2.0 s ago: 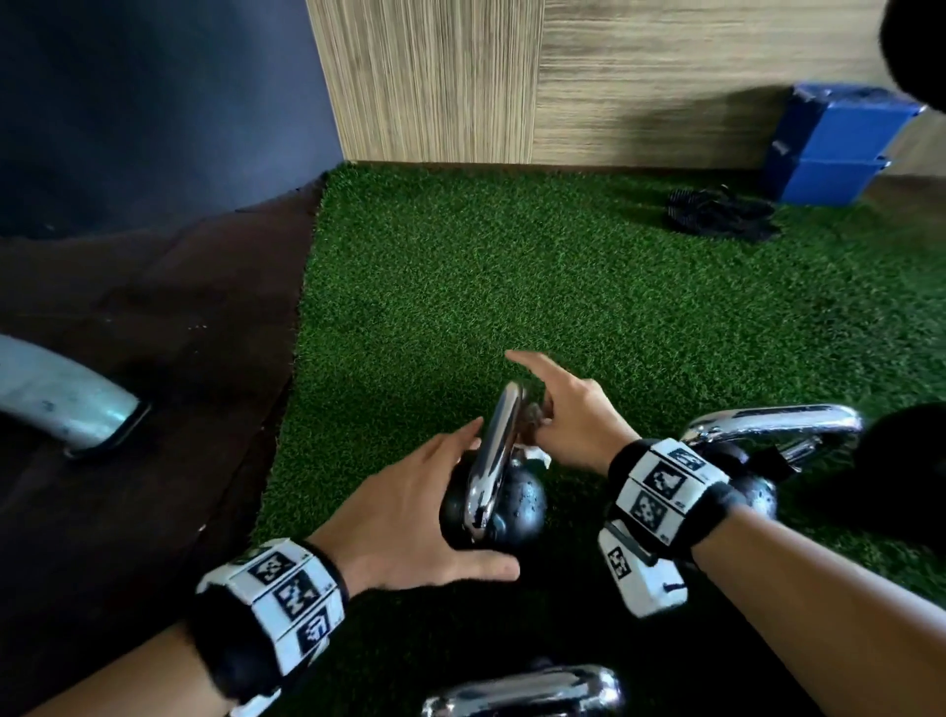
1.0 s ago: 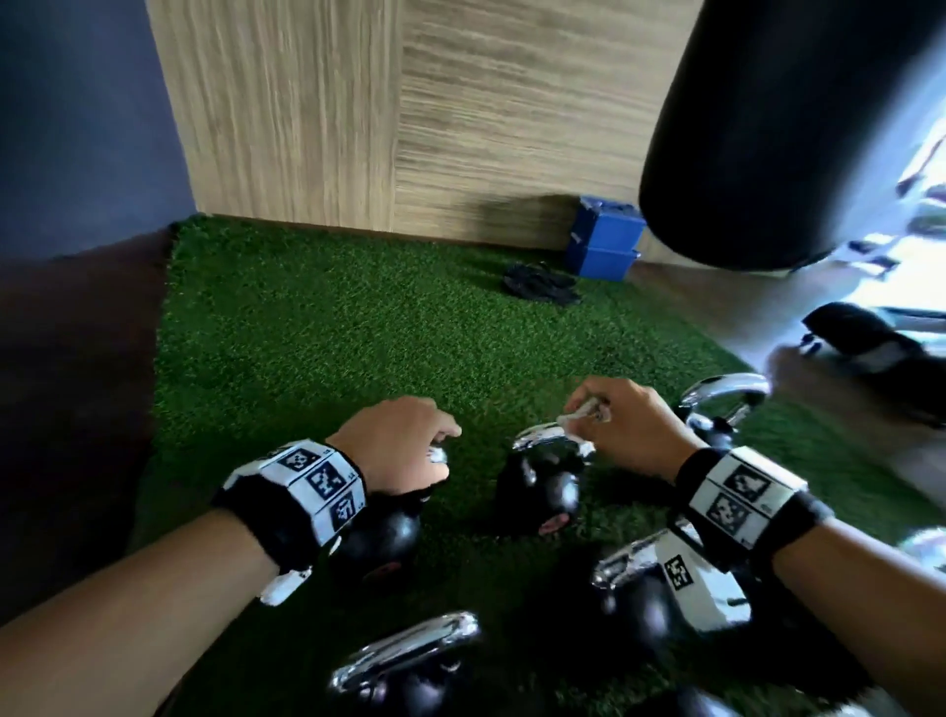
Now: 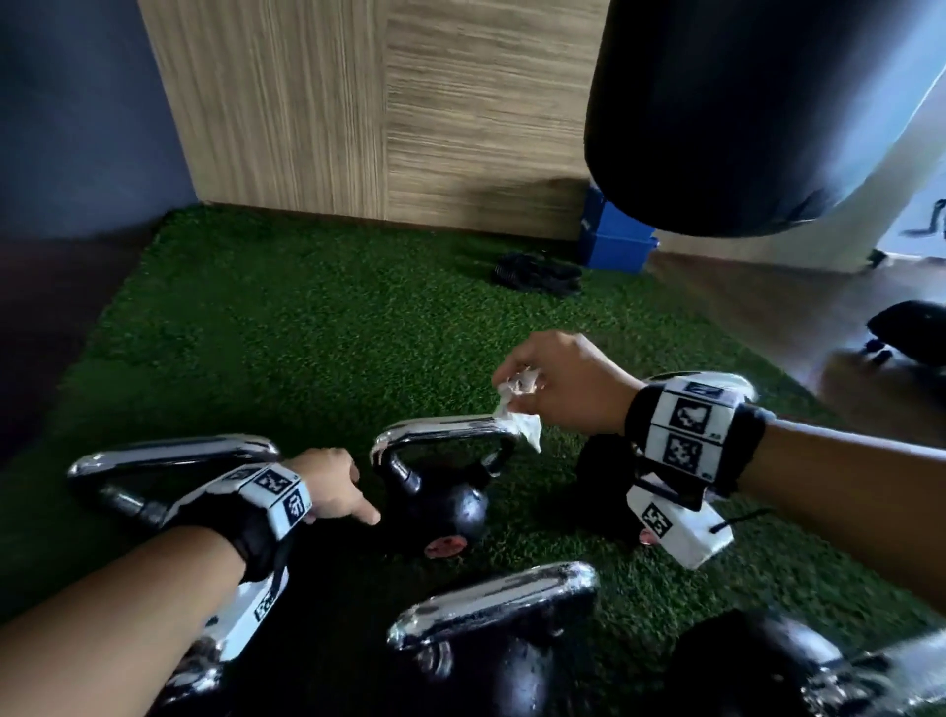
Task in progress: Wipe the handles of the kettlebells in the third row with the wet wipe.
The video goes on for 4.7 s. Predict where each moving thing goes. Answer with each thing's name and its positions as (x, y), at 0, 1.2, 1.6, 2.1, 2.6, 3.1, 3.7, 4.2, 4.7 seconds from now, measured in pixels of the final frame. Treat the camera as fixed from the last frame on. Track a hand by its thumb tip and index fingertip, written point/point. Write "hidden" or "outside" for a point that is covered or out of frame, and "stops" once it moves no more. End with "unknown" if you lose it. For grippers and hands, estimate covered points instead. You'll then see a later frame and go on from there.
white wet wipe: (519, 408) (498, 440) (520, 441) (529, 461) (523, 469) (449, 365) (430, 390) (455, 430) (394, 426)
left hand: (381, 510)/(354, 470) (443, 499)/(395, 489) (440, 498)/(388, 485) (440, 496)/(390, 484) (388, 518)/(383, 500) (431, 350)/(444, 390) (428, 396)/(437, 380) (474, 417)/(465, 428) (396, 424)/(394, 435)
right hand: (508, 401)/(496, 381) (493, 408)/(476, 414) (522, 406)/(502, 412) (535, 436)/(524, 430) (527, 446)/(522, 445) (454, 358)/(459, 339) (511, 383)/(493, 387) (492, 495)/(488, 476) (481, 483)/(484, 471)

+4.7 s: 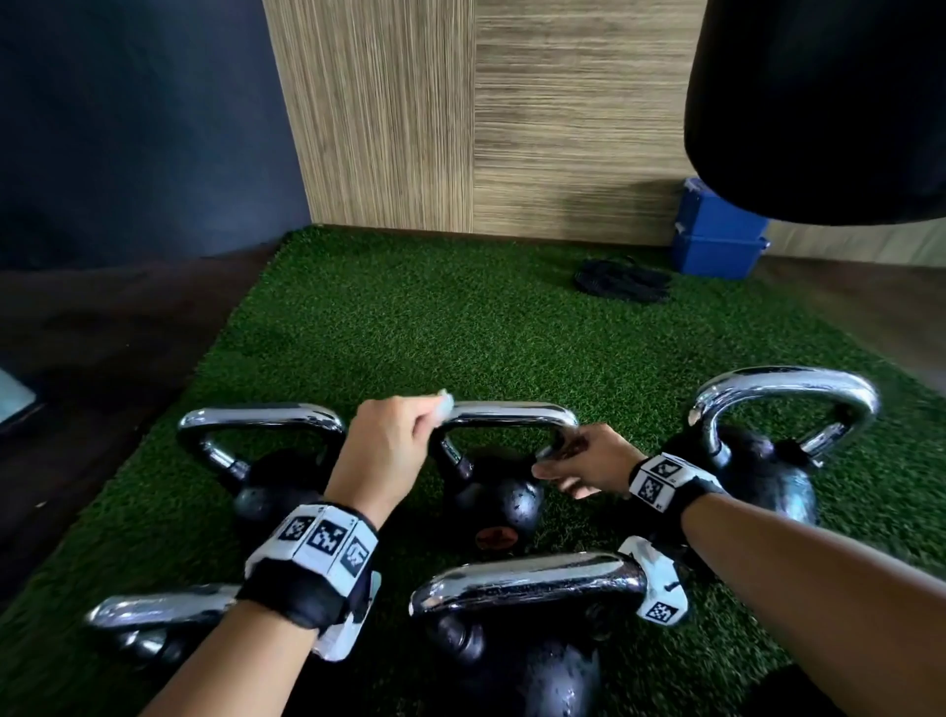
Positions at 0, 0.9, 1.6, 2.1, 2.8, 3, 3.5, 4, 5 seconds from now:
white wet wipe: (443, 405) (438, 475) (487, 427) (488, 399) (494, 425) (495, 458) (493, 497) (470, 433) (530, 390)
left hand: (444, 403)/(443, 415) (450, 451)/(446, 463) (483, 434)/(481, 422) (489, 388)/(494, 391) (495, 428)/(497, 416) (495, 462)/(491, 450) (492, 512)/(495, 494) (467, 443)/(470, 426) (520, 555)/(499, 449)
right hand: (534, 476)/(540, 467) (545, 488)/(547, 470) (513, 472)/(515, 459) (513, 481)/(505, 469) (513, 483)/(509, 479) (514, 483)/(512, 480) (512, 486)/(511, 484) (534, 388)/(523, 392) (532, 390)/(545, 378)

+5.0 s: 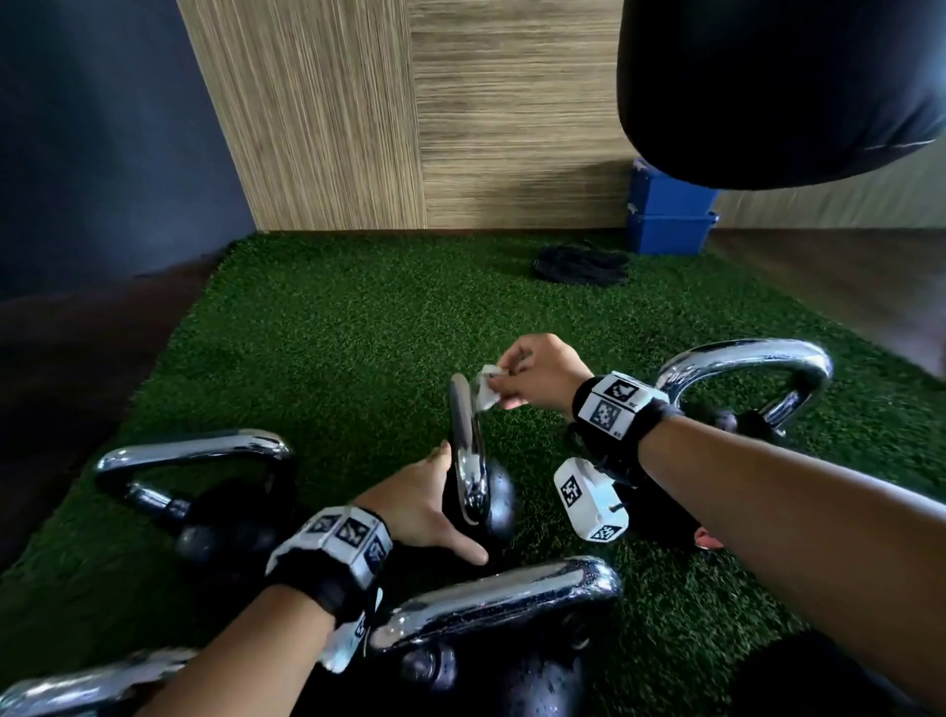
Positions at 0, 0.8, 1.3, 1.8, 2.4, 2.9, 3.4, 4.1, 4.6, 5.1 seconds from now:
white wet wipe: (488, 387) (479, 441) (480, 419) (475, 388) (451, 430) (438, 465) (462, 477) (467, 472) (462, 445) (472, 439)
small black kettlebell with chrome handle: (475, 473) (470, 468) (470, 465) (466, 463) (463, 469) (454, 466) (455, 466) (463, 467) stops
left hand: (491, 565)/(463, 452) (490, 533)/(467, 450) (488, 533)/(473, 454) (486, 519)/(469, 473) (479, 507)/(466, 475) (469, 492)/(478, 446) (470, 510)/(483, 476) (476, 526)/(480, 458) (478, 524)/(486, 458) (477, 526)/(467, 487)
right hand: (490, 387)/(502, 373) (476, 433)/(477, 424) (478, 400)/(476, 394) (477, 385)/(474, 373) (450, 424)/(454, 405) (438, 459)/(454, 434) (461, 470)/(445, 451) (475, 466)/(450, 464) (461, 441)/(447, 429) (470, 413)/(472, 410)

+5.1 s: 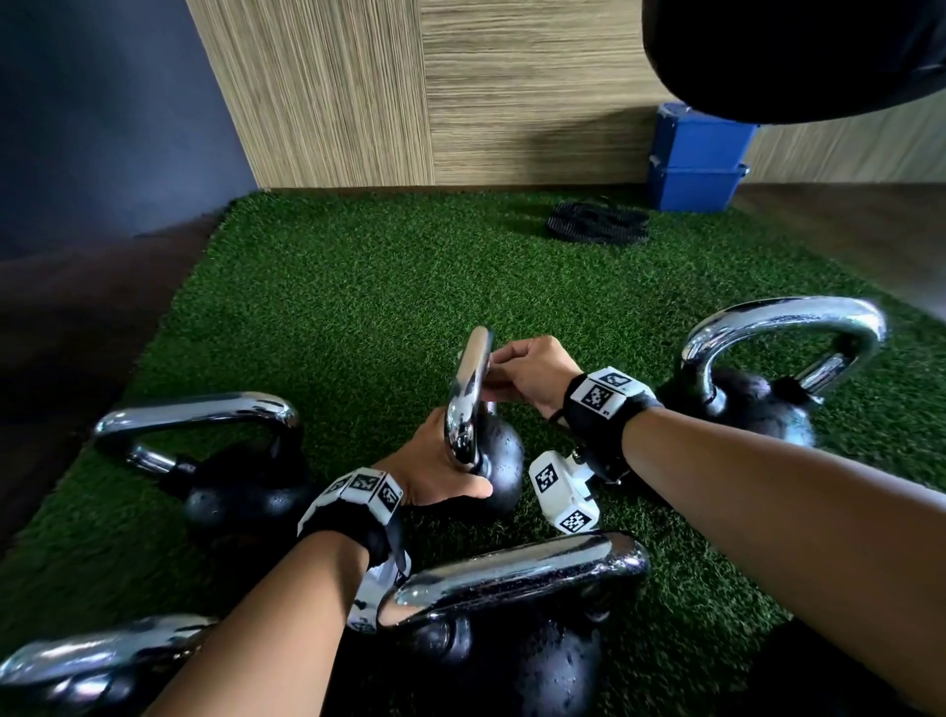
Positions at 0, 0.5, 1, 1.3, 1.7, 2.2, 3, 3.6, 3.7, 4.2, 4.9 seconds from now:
white wet wipe: (486, 404) (496, 398) (505, 392) (500, 370) (526, 398) (531, 407) (511, 572) (542, 571) (585, 561) (632, 550) (632, 610)
small black kettlebell with chrome handle: (479, 435) (480, 435) (479, 440) (476, 453) (467, 462) (466, 464) (465, 526) stops
left hand: (491, 492)/(480, 453) (495, 491)/(484, 449) (507, 526)/(508, 416) (498, 457)/(499, 359) (418, 448)/(479, 344) (406, 420)/(443, 337) outside/(470, 599) (507, 624)/(494, 549) (507, 620)/(494, 547) (505, 623)/(492, 546) (509, 634)/(497, 559)
right hand: (483, 377)/(486, 373) (490, 366)/(487, 378) (497, 391)/(509, 393) (498, 356)/(463, 323) (535, 369)/(545, 366) (542, 374)/(546, 375) (502, 578)/(472, 568) (534, 602)/(503, 560) (566, 587)/(538, 542) (627, 571)/(601, 524) (647, 628)/(616, 580)

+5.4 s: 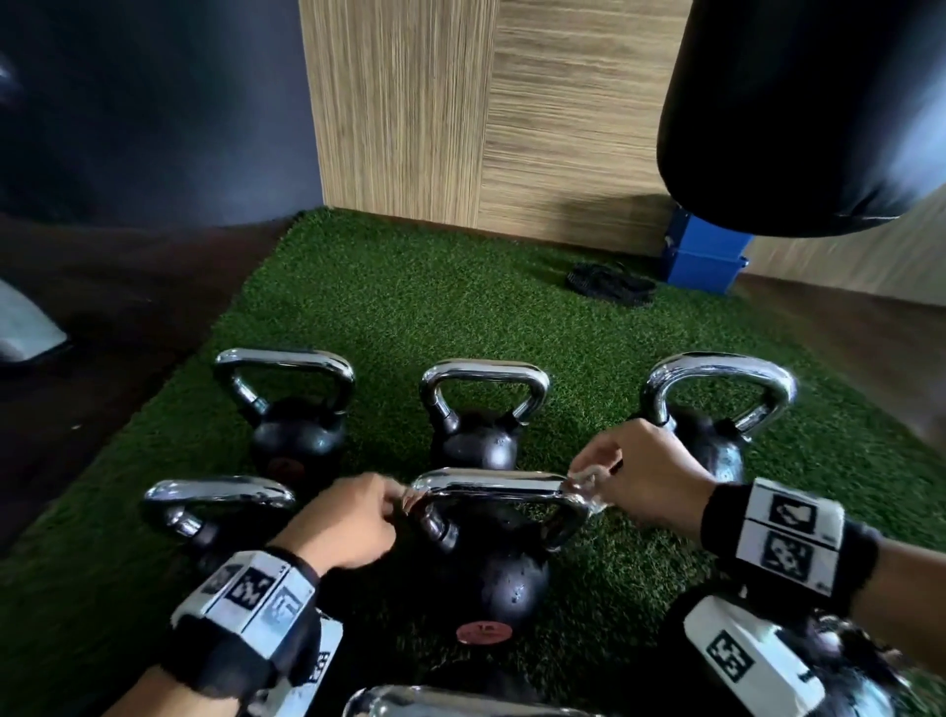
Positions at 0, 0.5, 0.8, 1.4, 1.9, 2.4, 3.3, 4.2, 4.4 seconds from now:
white wet wipe: (590, 486) (503, 440) (520, 445) (530, 491) (470, 474) (412, 482) (415, 550) (467, 477) (469, 464)
medium black kettlebell with chrome handle: (492, 556) (492, 556) (492, 556) (492, 556) (492, 556) (492, 556) (492, 556) (494, 527) (492, 528)
left hand: (385, 534)/(418, 508) (496, 409)/(511, 425) (513, 435)/(523, 412) (533, 474)/(503, 496) (475, 468)/(473, 471) (414, 491)/(423, 460) (432, 537)/(425, 528) (473, 468)/(473, 458) (471, 453)/(477, 447)
right hand: (584, 486)/(570, 475) (515, 461)/(529, 405) (514, 462)/(548, 404) (526, 563)/(539, 521) (513, 559)/(532, 527) (516, 556)/(537, 533) (526, 570)/(533, 536) (493, 532)/(499, 493) (483, 538)/(489, 497)

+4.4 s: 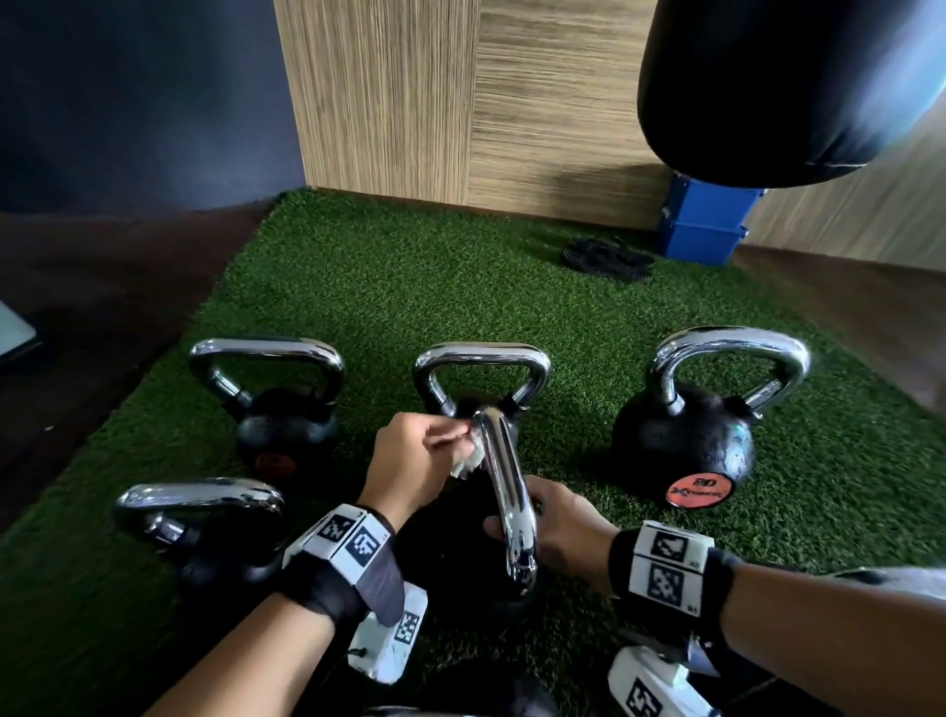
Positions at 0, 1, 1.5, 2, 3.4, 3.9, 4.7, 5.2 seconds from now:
white wet wipe: (469, 454) (486, 540) (488, 588) (475, 494) (526, 475) (520, 460) (519, 440) (501, 469)
medium black kettlebell with chrome handle: (495, 520) (498, 523) (500, 529) (502, 533) (499, 527) (499, 522) (494, 500) (493, 495)
left hand: (470, 443)/(476, 436) (500, 521)/(490, 503) (513, 591)/(497, 564) (489, 486)/(475, 466) (504, 598)/(511, 471) (503, 598)/(516, 472) (488, 566)/(503, 477) (493, 556)/(500, 471)
right hand: (487, 533)/(491, 488) (502, 538)/(492, 490) (497, 536)/(493, 494) (530, 447)/(522, 435) (519, 468)/(520, 460) (511, 443)/(507, 433) (517, 435)/(508, 413) (502, 490)/(509, 457)

